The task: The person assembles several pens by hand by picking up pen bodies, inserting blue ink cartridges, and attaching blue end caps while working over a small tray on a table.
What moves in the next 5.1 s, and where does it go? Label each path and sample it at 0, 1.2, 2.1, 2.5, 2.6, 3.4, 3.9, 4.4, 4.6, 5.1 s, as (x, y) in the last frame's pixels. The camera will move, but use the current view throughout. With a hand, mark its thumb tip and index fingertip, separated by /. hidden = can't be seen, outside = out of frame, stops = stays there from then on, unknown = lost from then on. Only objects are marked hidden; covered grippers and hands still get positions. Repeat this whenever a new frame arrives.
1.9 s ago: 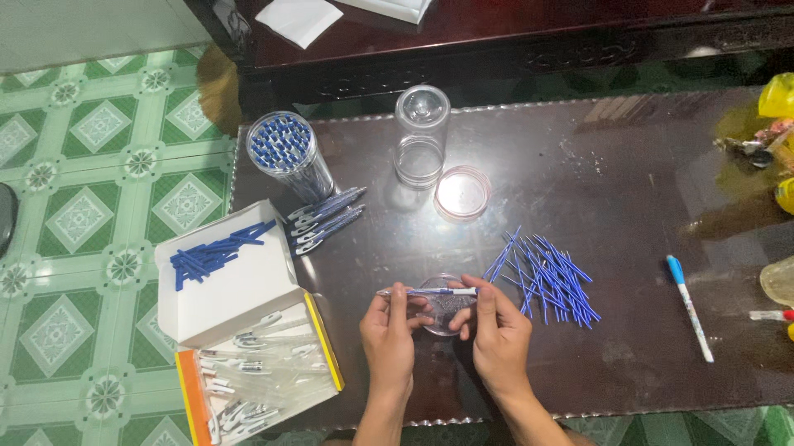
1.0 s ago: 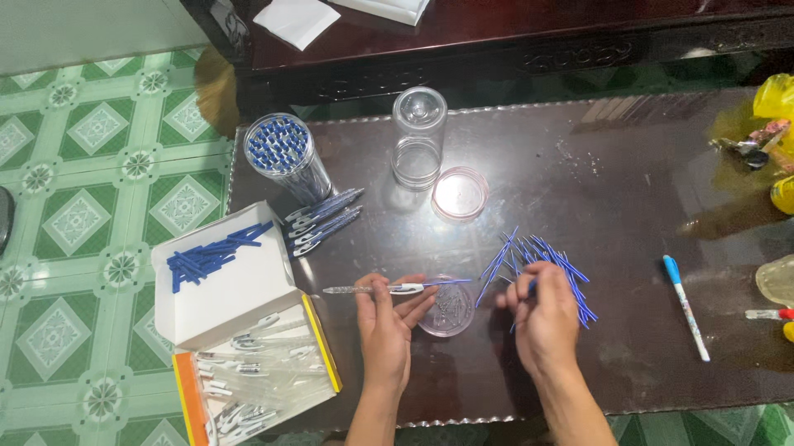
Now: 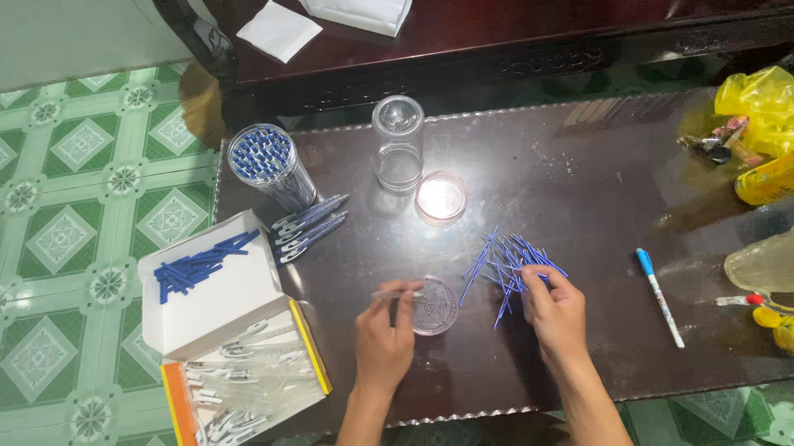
clear pen with white clip: (313, 239) (252, 284) (420, 289) (422, 289) (424, 291) (358, 292) (386, 292) (378, 290) (407, 299) (282, 287)
blue ink cartridge: hidden hidden hidden hidden hidden (409, 289) (430, 300) (500, 284) (518, 277) hidden
left hand: (407, 293)/(420, 289) (299, 385)/(283, 379) (400, 295)/(401, 278) (405, 286)/(415, 286) (407, 286)/(410, 290) (329, 289)/(347, 292) (388, 282)/(383, 271) (389, 282)/(389, 267) (419, 294)/(422, 275) (290, 314)/(295, 291)
right hand: (526, 271)/(518, 277) (265, 275)/(257, 257) (457, 295)/(450, 282) (480, 287)/(454, 277) (479, 290)/(454, 279) (514, 270)/(495, 272) (441, 300)/(436, 306) (511, 288)/(507, 292) (519, 279)/(517, 282) (564, 283)/(555, 284)

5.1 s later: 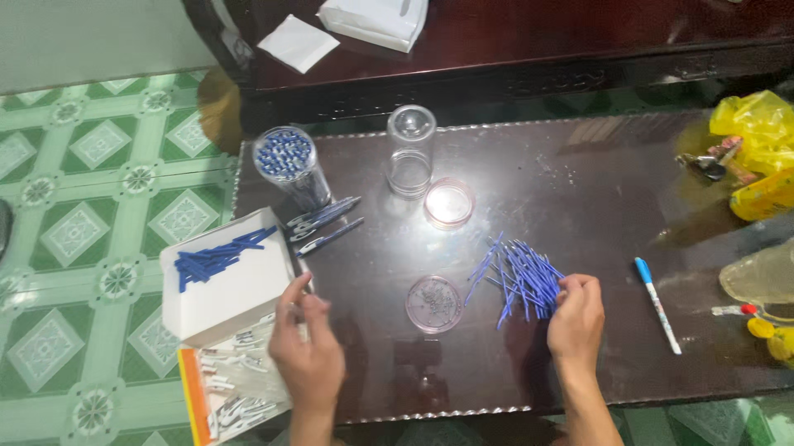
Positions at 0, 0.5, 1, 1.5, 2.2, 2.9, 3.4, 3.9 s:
clear pen with white clip: (330, 237) (330, 237) (342, 249) (363, 267) (425, 302) (391, 294) (390, 293) (378, 292)
blue ink cartridge: hidden hidden hidden hidden hidden (425, 291) (424, 296) (471, 283)
left hand: (309, 300)/(313, 279) (346, 369)/(326, 360) (370, 340)/(359, 355) (409, 326)/(402, 341) (412, 295)/(428, 300) (410, 289)/(405, 287) stops
right hand: (567, 284)/(559, 285) (319, 283)/(311, 277) (327, 256)/(332, 256) (345, 291)/(343, 285) (473, 293)/(456, 286) (475, 285)/(456, 283) (450, 298)/(441, 297) (504, 292)/(499, 293)

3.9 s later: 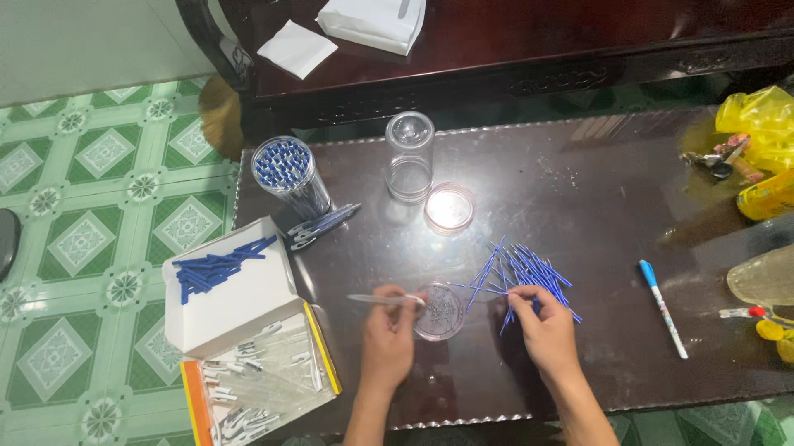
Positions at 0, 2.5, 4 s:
clear pen with white clip: hidden (366, 274) (455, 415)
left hand: (413, 301)/(412, 300) (317, 412)/(313, 445) unknown
right hand: (512, 298)/(507, 299) (362, 276)/(366, 266) (504, 431)/(486, 418)

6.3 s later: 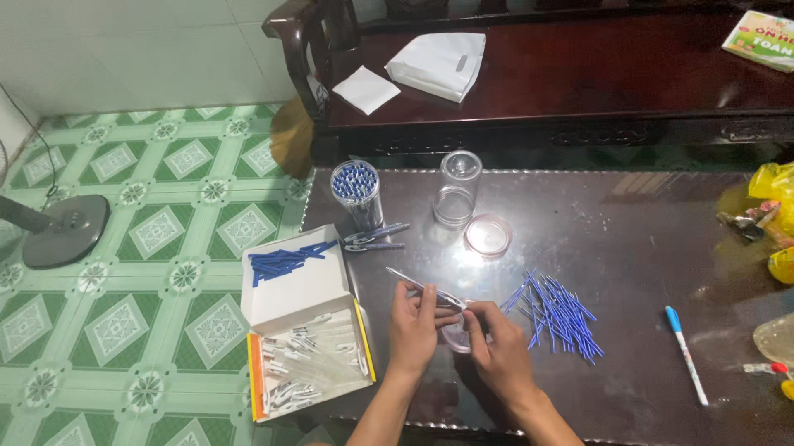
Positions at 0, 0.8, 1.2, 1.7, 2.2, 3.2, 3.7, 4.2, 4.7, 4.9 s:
clear pen with white clip: (427, 289) (434, 280) (427, 277) (463, 299) (428, 289) hidden hidden hidden hidden hidden
clear pen with white clip: (375, 248) (375, 248) (375, 248) (375, 248) (375, 248) (374, 248) (417, 291) (455, 315) (453, 294) (450, 295)
blue ink cartridge: hidden (468, 301) (489, 311) (554, 313) hidden hidden hidden hidden hidden hidden
left hand: (431, 286)/(425, 292) (439, 281)/(440, 281) (430, 277)/(433, 278) (469, 298)/(466, 297) (437, 298)/(434, 297) (401, 332)/(402, 326) (426, 295)/(429, 287) (456, 323)/(461, 304) (444, 294)/(449, 292) (442, 290)/(448, 291)
right hand: (468, 316)/(466, 317) (484, 315)/(483, 314) (518, 327)/(515, 331) (568, 318)/(563, 316) (587, 312)/(586, 316) (381, 253)/(386, 254) (428, 322)/(424, 316) (480, 301)/(480, 310) (502, 291)/(496, 294) (496, 293)/(495, 301)

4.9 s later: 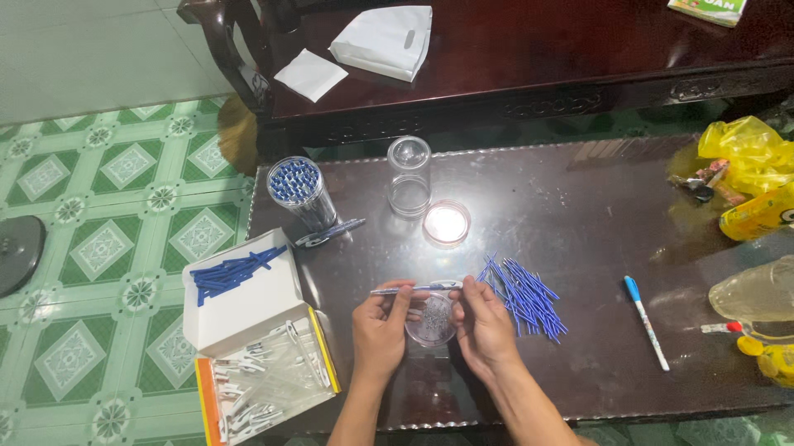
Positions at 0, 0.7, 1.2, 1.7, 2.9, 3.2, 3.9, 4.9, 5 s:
clear pen with white clip: (417, 289) (386, 288) (368, 285) (382, 286) (327, 282) hidden hidden hidden hidden
clear pen with white clip: (331, 233) (331, 233) (331, 233) (331, 233) (331, 233) (331, 233) (325, 242) (414, 303) (410, 301)
blue ink cartridge: hidden hidden (418, 291) (436, 305) (536, 295) hidden hidden hidden hidden
left hand: (406, 287)/(414, 286) (398, 280)/(397, 278) (382, 274)/(384, 280) (400, 283)/(401, 284) (344, 295)/(355, 282) (293, 367)/(289, 343) (373, 338)/(357, 330) (399, 306)/(407, 301) (392, 301)/(402, 299)
right hand: (465, 281)/(465, 289) (445, 290)/(443, 292) (446, 298)/(436, 293) (449, 316)/(442, 313) (540, 300)/(542, 290) (460, 299)/(452, 300) (340, 249)/(335, 246) (454, 295)/(430, 289) (462, 287)/(430, 286)

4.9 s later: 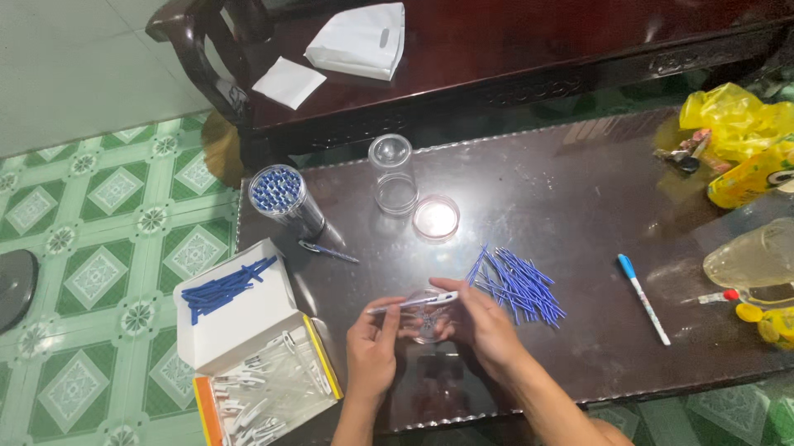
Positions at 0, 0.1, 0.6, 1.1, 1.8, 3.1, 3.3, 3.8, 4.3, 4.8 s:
clear pen with white clip: (413, 304) (408, 301) (396, 306) (355, 305) (361, 300) (329, 330) (295, 363) hidden hidden hidden
clear pen with white clip: (329, 251) (329, 251) (329, 251) (329, 251) (329, 251) (329, 251) (329, 251) (325, 253) (384, 307) (424, 296)
blue ink cartridge: hidden hidden hidden (407, 307) (427, 316) hidden hidden hidden hidden hidden
left hand: (397, 308)/(406, 302) (390, 304)/(401, 300) (379, 301)/(391, 306) (331, 300)/(347, 300) (380, 307)/(383, 291) (327, 343)/(334, 325) (295, 376)/(298, 353) (332, 345)/(323, 345) (387, 308)/(392, 298) (406, 304)/(409, 298)
right hand: (452, 292)/(429, 287) (459, 283)/(428, 284) (447, 294)/(446, 314) (433, 316)/(438, 314) (442, 323)/(437, 326) (545, 282)/(534, 284) (446, 292)/(437, 283) (337, 262)/(341, 251) (400, 333)/(402, 329) (468, 291)/(462, 296)

